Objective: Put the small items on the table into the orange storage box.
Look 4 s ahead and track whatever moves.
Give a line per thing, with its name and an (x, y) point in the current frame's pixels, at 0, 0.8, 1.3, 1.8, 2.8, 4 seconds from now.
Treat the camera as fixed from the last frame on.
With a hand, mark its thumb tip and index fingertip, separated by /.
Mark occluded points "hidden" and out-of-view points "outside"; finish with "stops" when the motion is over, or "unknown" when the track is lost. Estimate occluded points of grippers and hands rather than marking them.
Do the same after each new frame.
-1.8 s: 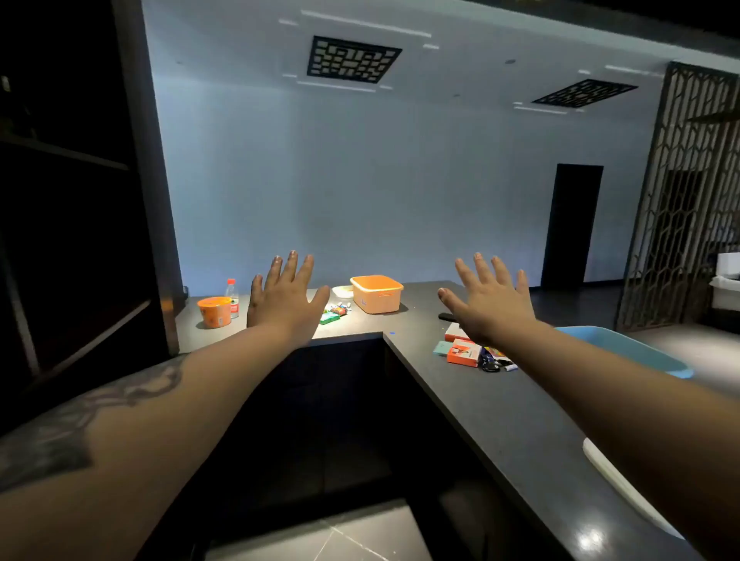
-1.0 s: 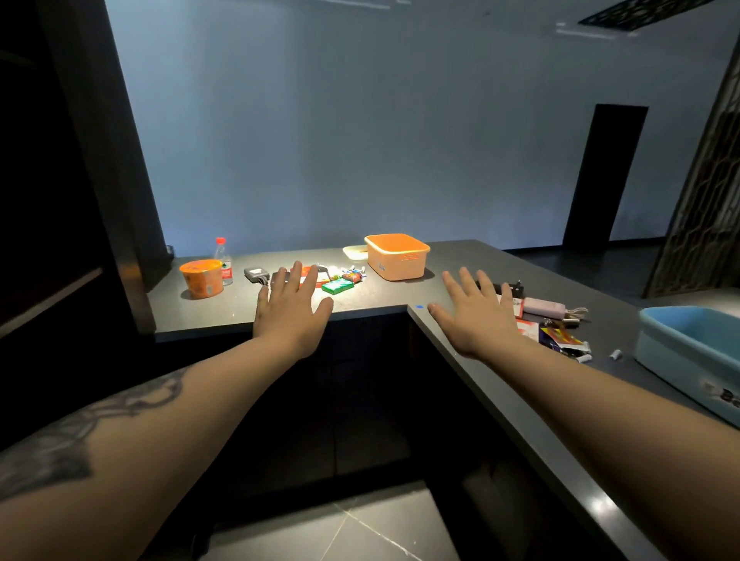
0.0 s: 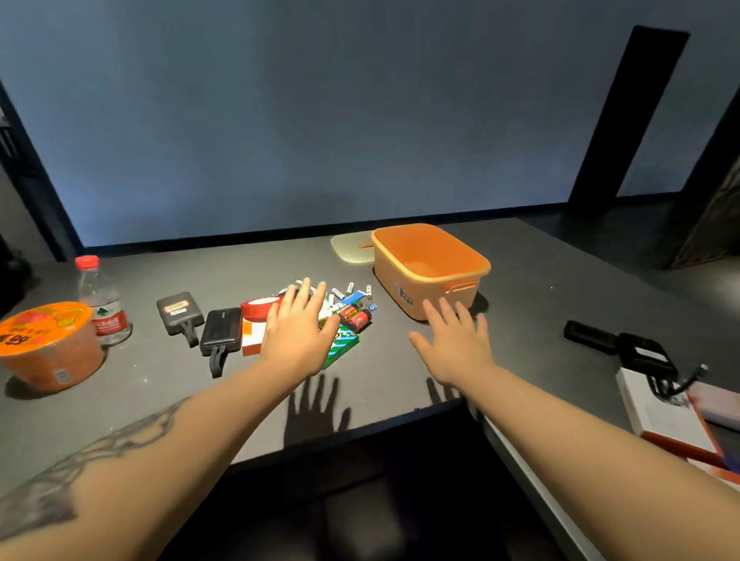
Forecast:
orange storage box: (428, 270) (430, 268) (445, 286) (450, 278) (442, 278) (442, 278)
small white and green bottle: (320, 309) (320, 309) (320, 309) (320, 309) (322, 308) (443, 276)
pack of large red batteries: (356, 317) (356, 317) (356, 317) (356, 317) (347, 312) (462, 285)
left hand: (336, 310)/(321, 278) (376, 262)/(366, 242) (392, 274)/(384, 258) (396, 288)/(391, 266) (334, 322)/(324, 285) (451, 291)/(448, 270)
right hand: (413, 327)/(428, 295) (426, 283)/(422, 272) (428, 293)/(422, 295) (435, 296)/(435, 297) (337, 313)/(350, 295) (460, 293)/(458, 280)

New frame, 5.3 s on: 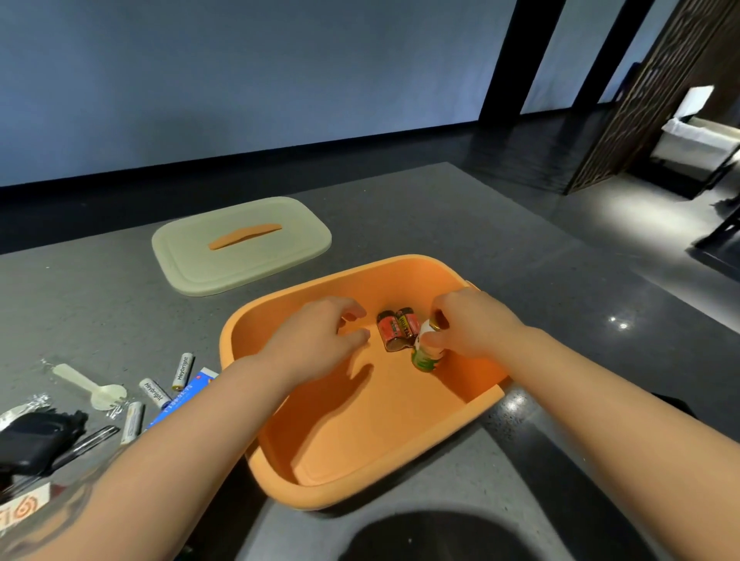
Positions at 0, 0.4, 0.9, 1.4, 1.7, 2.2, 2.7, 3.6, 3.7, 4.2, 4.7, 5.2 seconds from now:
green and blue striped Golden box: outside outside outside outside outside outside (473, 318) (381, 359) (344, 389) (309, 430) stops
orange and white WiFi box: outside outside outside (39, 535) (66, 531) (46, 452) (365, 329) (311, 464) (311, 464) (311, 464) (344, 432) (356, 413)
left hand: (370, 328)/(367, 308) (334, 308)/(339, 288) outside outside outside/(39, 511) outside (398, 366)/(362, 263) (291, 320)/(301, 296) (251, 328)/(266, 303) (249, 353)/(267, 331) (248, 354)/(267, 332) (49, 439)/(66, 400)
right hand: (422, 335)/(435, 325) (388, 318)/(391, 289) (67, 513)/(50, 471) outside/(118, 515) outside/(163, 499) outside/(37, 479) (434, 368)/(479, 252) (367, 410)/(374, 297) (350, 443)/(320, 330) (339, 397)/(321, 339) (334, 404)/(334, 364) (73, 396)/(70, 333)

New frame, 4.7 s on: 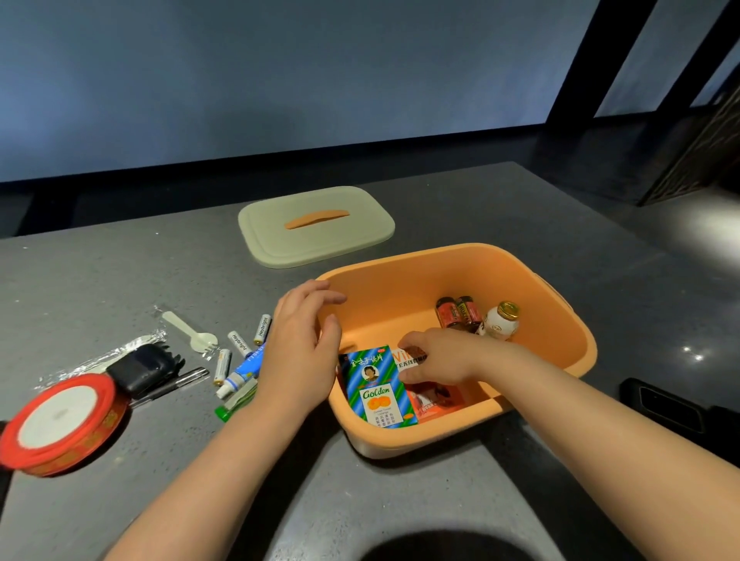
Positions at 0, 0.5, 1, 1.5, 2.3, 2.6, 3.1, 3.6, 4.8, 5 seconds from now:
red ribbon roll: (62, 422) (62, 422) (78, 411) (65, 400) (259, 277) (409, 306) (398, 383) (384, 382) stops
black charger plug: (145, 369) (145, 369) (134, 372) (140, 364) (374, 276) (510, 308) (471, 354) (442, 379) stops
black and clear pen: (169, 387) (169, 387) (169, 387) (169, 387) (169, 387) (169, 387) (169, 387) (169, 387) (169, 387) (151, 410)
left hand: (329, 313)/(347, 296) (179, 357)/(193, 328) (95, 427)/(52, 382) (90, 421)/(35, 363) (302, 322)/(250, 216) (434, 353)/(413, 254) (409, 422)/(406, 336) (345, 315)/(364, 304) (196, 382)/(200, 355) (202, 403)/(202, 361)
right hand: (396, 372)/(396, 340) (211, 318)/(209, 270) (116, 395)/(132, 349) (117, 383)/(132, 349) (356, 300)/(379, 232) (499, 331)/(518, 263) (458, 365)/(461, 312) (424, 383)/(441, 353) (251, 393)/(221, 361) (254, 408)/(219, 382)

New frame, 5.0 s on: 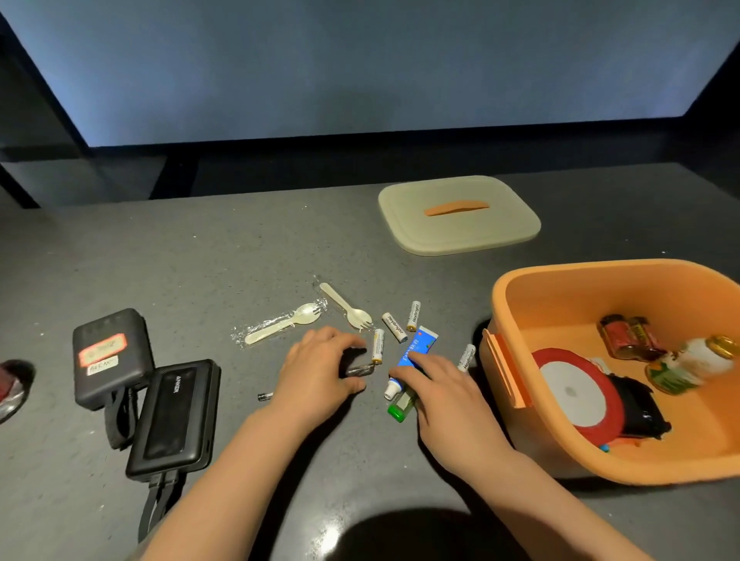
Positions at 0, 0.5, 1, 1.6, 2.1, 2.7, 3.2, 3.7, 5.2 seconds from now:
black and clear pen: (335, 377) (330, 365) (314, 372) (417, 277) (650, 271) (616, 296) (724, 369) hidden (689, 440)
blue tube and green lighter: (410, 368) (374, 431) (357, 440) (515, 330) outside (646, 367) (654, 404) stops
left hand: (366, 378)/(366, 337) (322, 378)/(315, 370) (302, 395)/(294, 391) (423, 310)/(422, 304) (670, 290)/(672, 280) (631, 311)/(629, 304) (729, 386)/(717, 373) (677, 330)/(658, 324) (412, 341)/(405, 299)
right hand: (417, 394)/(385, 362) (376, 457)/(366, 408) (360, 458)/(354, 425) (497, 365)/(502, 335) outside (650, 381)/(663, 370) outside (719, 359)/(714, 348) (409, 331)/(414, 281)

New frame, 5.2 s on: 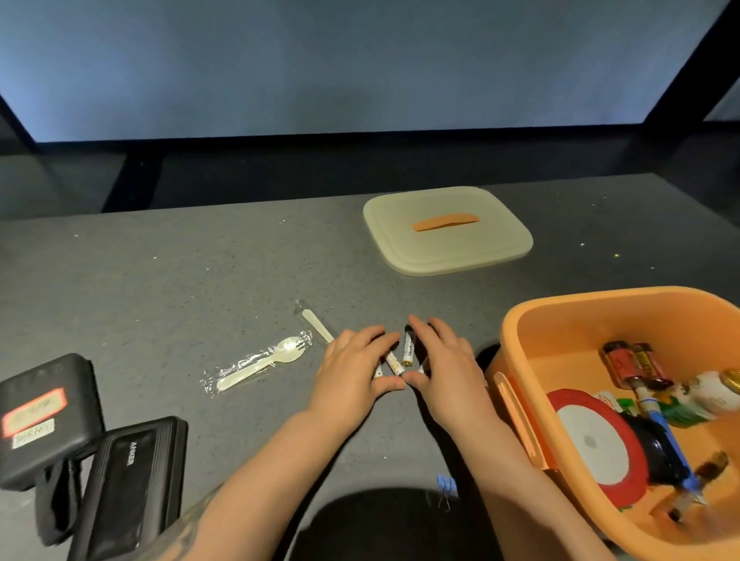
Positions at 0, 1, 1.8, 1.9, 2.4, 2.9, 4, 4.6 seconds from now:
pair of white batteries: (388, 364) (359, 370) (586, 346) (595, 348) (621, 351) hidden (575, 371) (575, 371)
pair of white batteries: (409, 348) (439, 421) (599, 360) (601, 365) (607, 372) stops
wrapped plastic fork: (261, 363) (261, 363) (261, 363) (261, 363) (261, 363) (261, 363) (284, 349) (313, 370)
wrapped plastic fork: (317, 324) (317, 324) (317, 324) (317, 324) (317, 324) (317, 324) (328, 333) (324, 397)
left hand: (409, 379)/(399, 330) (389, 387)/(375, 352) (629, 371)/(608, 327) (635, 374)/(616, 330) (649, 379)/(627, 340) (632, 387)/(617, 357) (259, 364)/(260, 337) (319, 404)/(292, 384)
right hand: (405, 367)/(409, 310) (428, 438)/(425, 396) (601, 376)/(584, 352) (606, 380)/(590, 363) (674, 384)/(647, 352) (694, 382)/(685, 355) (326, 362)/(318, 341) (358, 393)/(340, 365)

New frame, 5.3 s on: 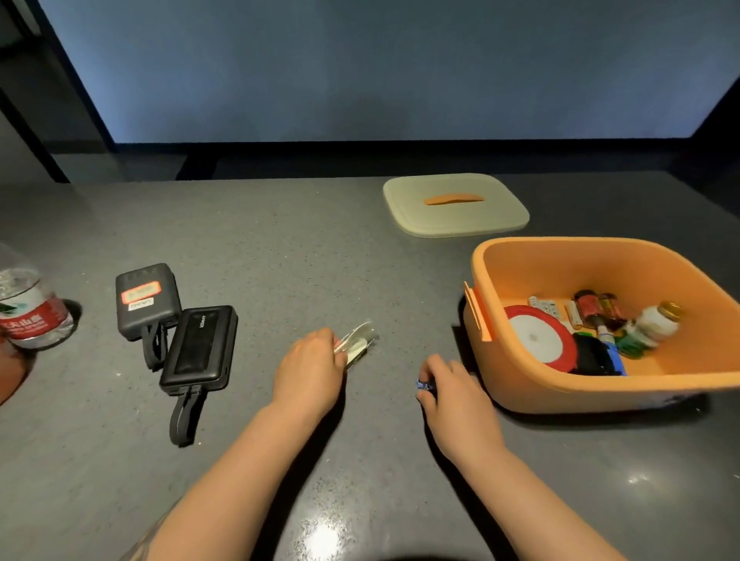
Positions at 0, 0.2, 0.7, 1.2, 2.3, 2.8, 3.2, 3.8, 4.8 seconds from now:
wrapped plastic fork: (354, 339) (352, 317) (607, 238) (663, 346) hidden hidden hidden hidden hidden
wrapped plastic fork: (358, 347) (357, 329) (600, 255) (663, 353) hidden hidden hidden hidden hidden
small blue binder clip: (424, 385) (480, 365) (681, 293) (729, 342) hidden hidden hidden hidden hidden
gray power bank with stickers: (147, 301) (147, 301) (147, 301) (147, 301) (147, 301) (145, 298) (161, 296) (220, 331) (509, 238)
black Anker power bank: (200, 347) (200, 347) (200, 347) (200, 347) (200, 347) (201, 352) (269, 347) (279, 335) (632, 285)
left hand: (340, 344)/(335, 348) (343, 328)/(337, 333) (599, 255)/(596, 255) (658, 363)/(650, 340) (296, 295)/(299, 287) (143, 303)/(126, 279) (185, 301)/(158, 266) (227, 347)/(199, 306) (550, 265)/(522, 182)
right hand: (420, 384)/(424, 379) (417, 381)/(422, 383) (682, 293)/(698, 307) (735, 340)/outside (354, 299)/(349, 291) (187, 403)/(181, 304) (275, 380)/(231, 303) (260, 361)/(290, 313) (609, 291)/(659, 259)

